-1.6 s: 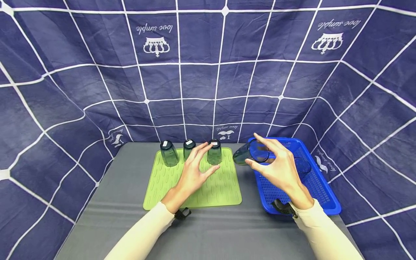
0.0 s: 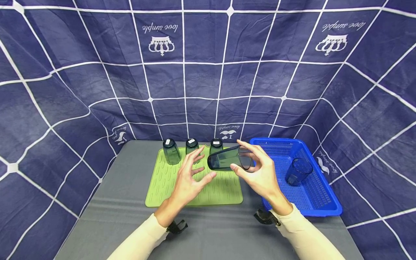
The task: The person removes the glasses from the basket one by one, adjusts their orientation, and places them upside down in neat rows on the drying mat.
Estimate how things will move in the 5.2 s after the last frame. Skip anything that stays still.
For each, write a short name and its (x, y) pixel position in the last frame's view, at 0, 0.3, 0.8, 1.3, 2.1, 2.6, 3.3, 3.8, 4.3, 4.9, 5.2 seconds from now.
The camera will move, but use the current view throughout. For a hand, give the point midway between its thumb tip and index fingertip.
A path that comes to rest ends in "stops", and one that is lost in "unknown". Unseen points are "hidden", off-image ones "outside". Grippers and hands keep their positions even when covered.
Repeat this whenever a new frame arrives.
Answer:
dark tinted drinking glass: (229, 159) (226, 160) (220, 161) (216, 161) (214, 161) (212, 161) (204, 160) (199, 158) (193, 157) (187, 157) (184, 157)
left hand: (207, 161) (207, 161) (208, 160) (208, 161) (207, 164) (204, 163) (194, 161) (189, 161) (183, 159) (178, 159) (176, 158)
right hand: (233, 154) (233, 156) (232, 158) (229, 157) (227, 158) (227, 156) (233, 153) (239, 151) (250, 148) (266, 145) (271, 145)

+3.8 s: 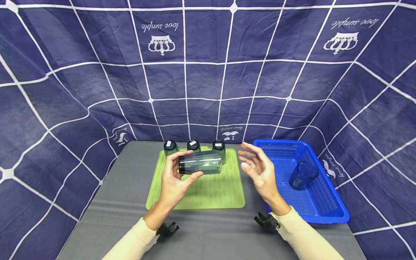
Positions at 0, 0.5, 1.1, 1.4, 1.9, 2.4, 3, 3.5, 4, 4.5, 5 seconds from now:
dark tinted drinking glass: (201, 162) (194, 161) (188, 160) (185, 160) (180, 160) (173, 162) (168, 163) (165, 165) (164, 167) (165, 168) (167, 170)
left hand: (190, 165) (184, 164) (179, 163) (176, 162) (170, 161) (165, 161) (160, 161) (158, 162) (156, 165) (159, 165) (161, 165)
right hand: (243, 155) (254, 152) (270, 149) (275, 149) (284, 147) (289, 148) (294, 152) (298, 155) (298, 159) (296, 163) (295, 169)

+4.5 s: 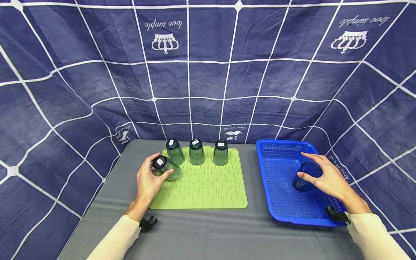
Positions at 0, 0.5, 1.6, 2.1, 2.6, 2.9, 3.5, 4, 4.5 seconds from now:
right hand: (300, 165) (299, 170) (303, 172) (303, 172) (303, 172) (304, 173) (304, 172) (305, 171) (303, 168)

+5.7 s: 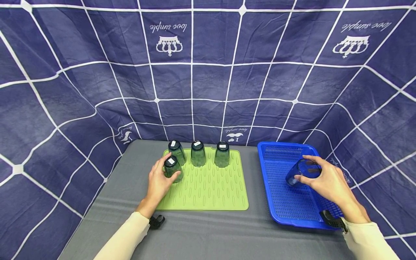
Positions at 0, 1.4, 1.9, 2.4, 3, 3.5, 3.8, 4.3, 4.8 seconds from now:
dark tinted drinking glass: (303, 172) (294, 168) (286, 168) (278, 168) (269, 167) (263, 168) (259, 167) (255, 168) (253, 168)
left hand: (171, 164) (170, 164) (171, 162) (173, 161) (177, 162) (181, 162) (184, 162) (190, 164) (196, 165)
right hand: (300, 168) (290, 164) (283, 162) (275, 163) (267, 163) (260, 164) (258, 163) (255, 163) (254, 163)

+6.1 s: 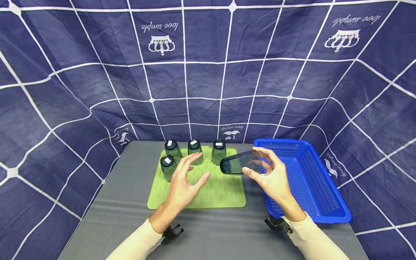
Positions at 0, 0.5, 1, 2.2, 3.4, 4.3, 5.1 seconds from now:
dark tinted drinking glass: (240, 164) (239, 163) (234, 163) (223, 167) (220, 168) (209, 166) (203, 164)
left hand: (202, 165) (206, 165) (210, 163) (214, 164) (211, 167) (199, 163) (194, 162)
right hand: (248, 161) (249, 160) (245, 161) (236, 166) (234, 165) (240, 160) (247, 158)

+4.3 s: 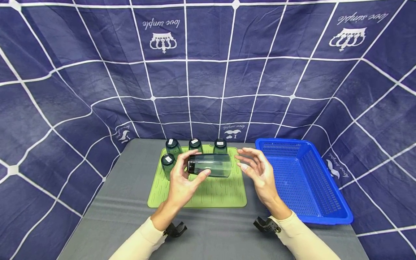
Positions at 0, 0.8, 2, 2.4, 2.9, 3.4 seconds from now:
dark tinted drinking glass: (210, 165) (204, 164) (196, 166) stops
right hand: (242, 160) (248, 158) (267, 154) (268, 154) (267, 159) (268, 161)

